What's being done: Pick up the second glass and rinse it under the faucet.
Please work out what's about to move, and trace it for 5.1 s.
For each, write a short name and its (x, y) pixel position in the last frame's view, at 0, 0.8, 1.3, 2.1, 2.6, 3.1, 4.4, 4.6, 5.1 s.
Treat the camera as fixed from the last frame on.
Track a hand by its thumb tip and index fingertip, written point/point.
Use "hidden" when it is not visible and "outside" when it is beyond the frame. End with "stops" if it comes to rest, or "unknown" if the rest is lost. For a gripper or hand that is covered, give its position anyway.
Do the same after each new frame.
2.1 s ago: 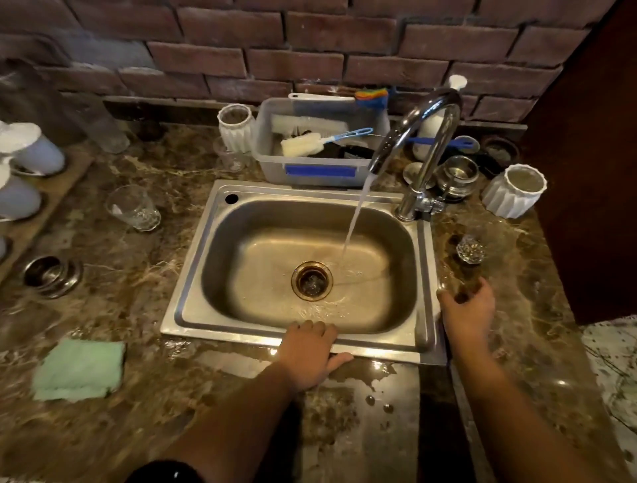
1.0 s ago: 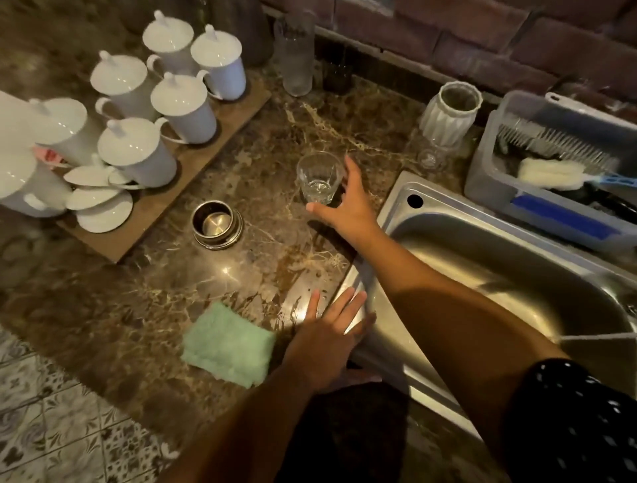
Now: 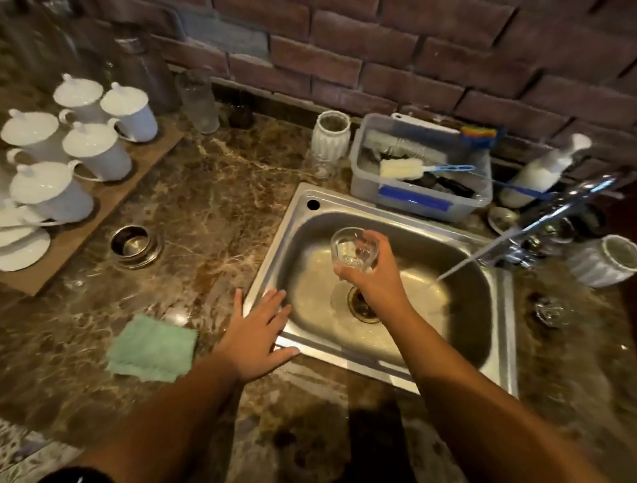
short clear drinking glass: (354, 251) (456, 274) (454, 265) (448, 273) (454, 264) (450, 264) (448, 261) (449, 264) (445, 269)
left hand: (300, 347)/(288, 311) (391, 330)/(377, 318) (427, 240)/(431, 253) (432, 245)/(438, 264) (435, 242)/(442, 253) (435, 248)/(445, 254) (436, 240)/(449, 255) (442, 247)/(450, 263) (440, 251)/(446, 266)
right hand: (334, 269)/(359, 233) (437, 286)/(462, 258) (442, 277)/(469, 246) (447, 286)/(442, 261) (450, 274)/(437, 278) (448, 257)/(437, 259) (447, 278)/(434, 276) (450, 284)/(438, 279) (438, 291)/(428, 283)

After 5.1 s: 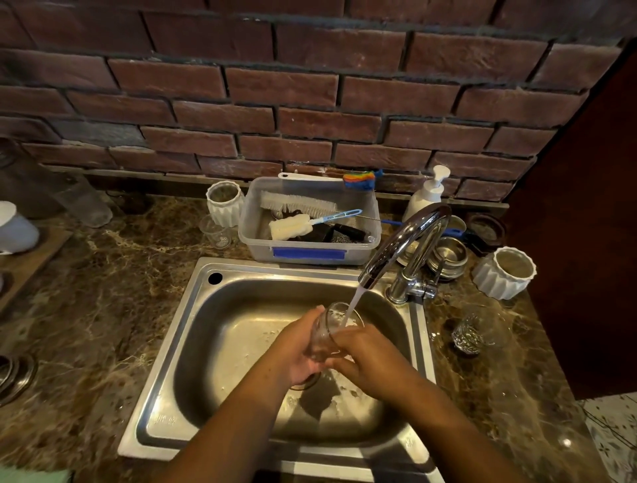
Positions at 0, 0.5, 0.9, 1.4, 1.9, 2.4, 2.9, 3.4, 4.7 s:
short clear drinking glass: (334, 329) (334, 325) (332, 324) (333, 320) (332, 317) (336, 316) (337, 315) (340, 313) (334, 321)
left hand: (327, 310)/(340, 323) (321, 308)/(336, 318) (324, 308)/(337, 320) (325, 308)/(338, 317) (320, 301)/(332, 314) (325, 305)/(338, 314) (326, 304)/(338, 313) (330, 301)/(340, 310) (319, 297)/(349, 307)
right hand: (323, 359)/(315, 351) (318, 348)/(310, 348) (320, 349)/(308, 346) (321, 340)/(309, 337) (319, 332)/(310, 334) (323, 331)/(316, 341) (323, 329)/(319, 344) (329, 321)/(323, 334) (336, 293)/(333, 285)

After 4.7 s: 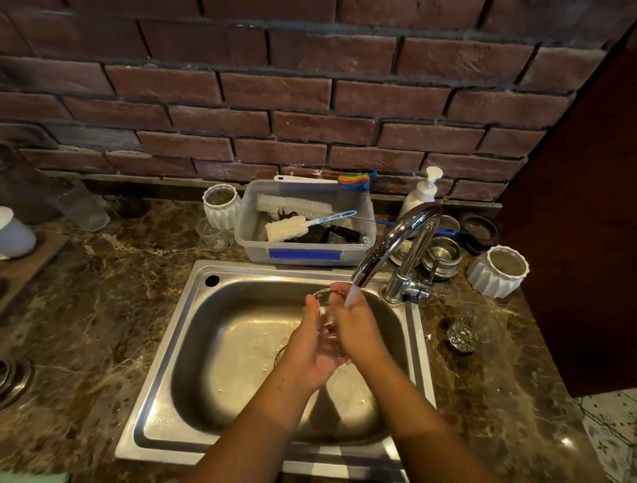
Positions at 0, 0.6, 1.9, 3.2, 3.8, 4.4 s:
left hand: (314, 297)/(345, 307) (321, 301)/(347, 318) (327, 292)/(350, 304) (317, 297)/(344, 304) (335, 293)/(350, 302) (323, 297)/(354, 311)
right hand: (332, 293)/(328, 285) (341, 282)/(340, 297) (339, 274)/(335, 276) (311, 296)/(324, 295) (343, 280)/(338, 278) (333, 268)/(336, 292)

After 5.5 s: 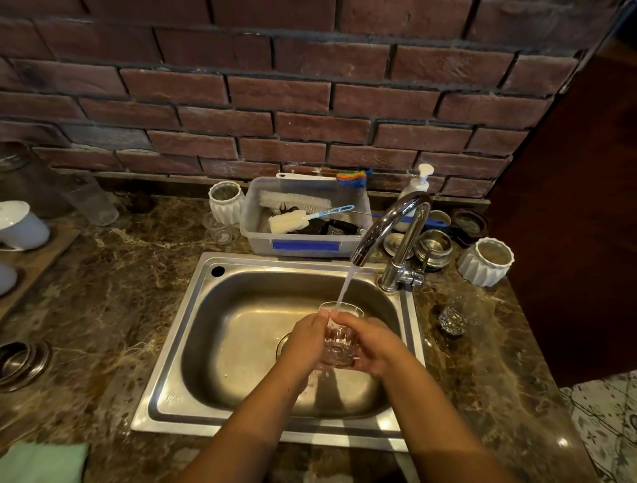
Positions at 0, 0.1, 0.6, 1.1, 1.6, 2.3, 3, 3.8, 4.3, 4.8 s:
short clear drinking glass: (339, 335) (343, 333) (347, 326) (348, 295) (344, 299) (346, 298) (334, 344) (354, 370) (465, 364) (478, 366)
left hand: (324, 305)/(338, 316) (327, 306)/(339, 316) (325, 305)/(340, 308) (323, 284)/(336, 279) (318, 281)/(336, 277) (324, 283)/(330, 277) (315, 304)/(336, 309) (335, 345)/(353, 360) (412, 443)/(388, 395) (408, 461)/(376, 409)
right hand: (327, 315)/(327, 327) (325, 311)/(331, 325) (333, 324)/(347, 307) (333, 322)/(349, 274) (328, 323)/(344, 275) (333, 324)/(345, 274) (332, 338)/(336, 317) (345, 359)/(357, 353) (448, 383)/(480, 349) (461, 384)/(497, 351)

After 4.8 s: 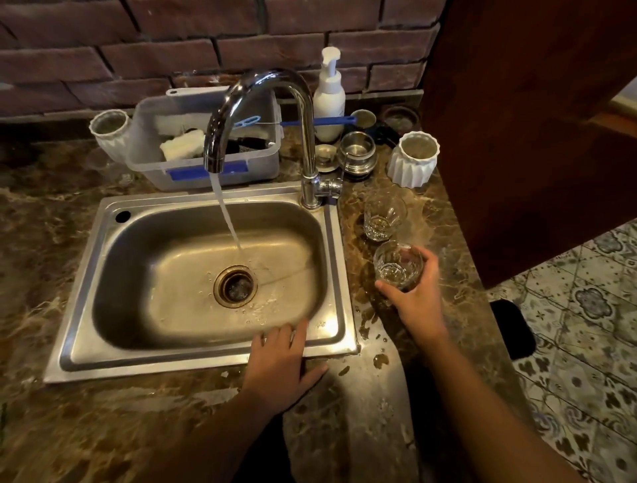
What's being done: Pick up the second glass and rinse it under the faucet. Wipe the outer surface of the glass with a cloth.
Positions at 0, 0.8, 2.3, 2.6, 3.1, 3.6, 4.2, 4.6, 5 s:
short clear drinking glass: (397, 267) (394, 274) (394, 274) (394, 274) (394, 274) (397, 274) (400, 273) (401, 274) (330, 291)
green cloth: outside outside (37, 383) (159, 352) (371, 344) (449, 346) (448, 319) (435, 283) (383, 267)
left hand: (326, 363)/(300, 324) (252, 376)/(248, 336) outside (89, 364)/(69, 351) (364, 340)/(354, 321) (405, 291)/(435, 254) (408, 294)/(424, 258) (436, 286)/(448, 241) (341, 324)/(381, 257)
right hand: (374, 285)/(407, 248) (342, 353)/(361, 332) outside (77, 409)/(100, 365) (386, 359)/(358, 334) (485, 353)/(463, 332) (469, 324)/(462, 311) (415, 326)/(459, 249) (317, 354)/(334, 253)

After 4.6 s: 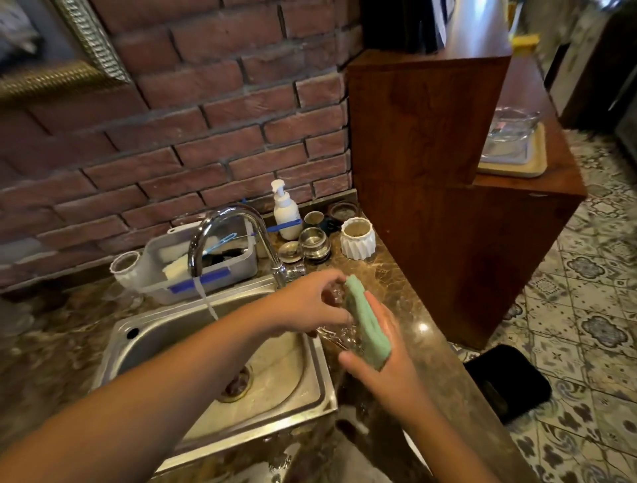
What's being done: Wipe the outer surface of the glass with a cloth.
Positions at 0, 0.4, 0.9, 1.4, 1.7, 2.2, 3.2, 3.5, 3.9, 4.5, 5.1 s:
short clear drinking glass: (338, 321) (269, 334) (175, 352) (138, 344) (102, 398) (136, 344) (119, 337) (106, 347) (67, 415) (106, 360) (95, 414)
green cloth: (367, 323) (290, 325) (166, 356) (94, 355) (27, 431) (63, 354) (60, 345) (59, 350) outside (91, 368) (183, 388)
left hand: (351, 319)/(356, 287) (259, 342)/(278, 297) (125, 356)/(161, 306) (87, 319)/(115, 311) (22, 377)/(103, 338) (94, 305)/(121, 303) (56, 313)/(94, 291) (8, 340)/(63, 313) outside/(51, 339) (50, 403)/(84, 360) (27, 432)/(82, 402)
right hand: (336, 349)/(360, 290) (253, 370)/(261, 305) (129, 389)/(163, 320) (65, 404)/(114, 314) (21, 433)/(31, 403) (57, 408)/(88, 309) (49, 397)/(92, 301) (55, 413)/(71, 316) outside/(18, 393) (69, 427)/(104, 340) (189, 380)/(199, 365)

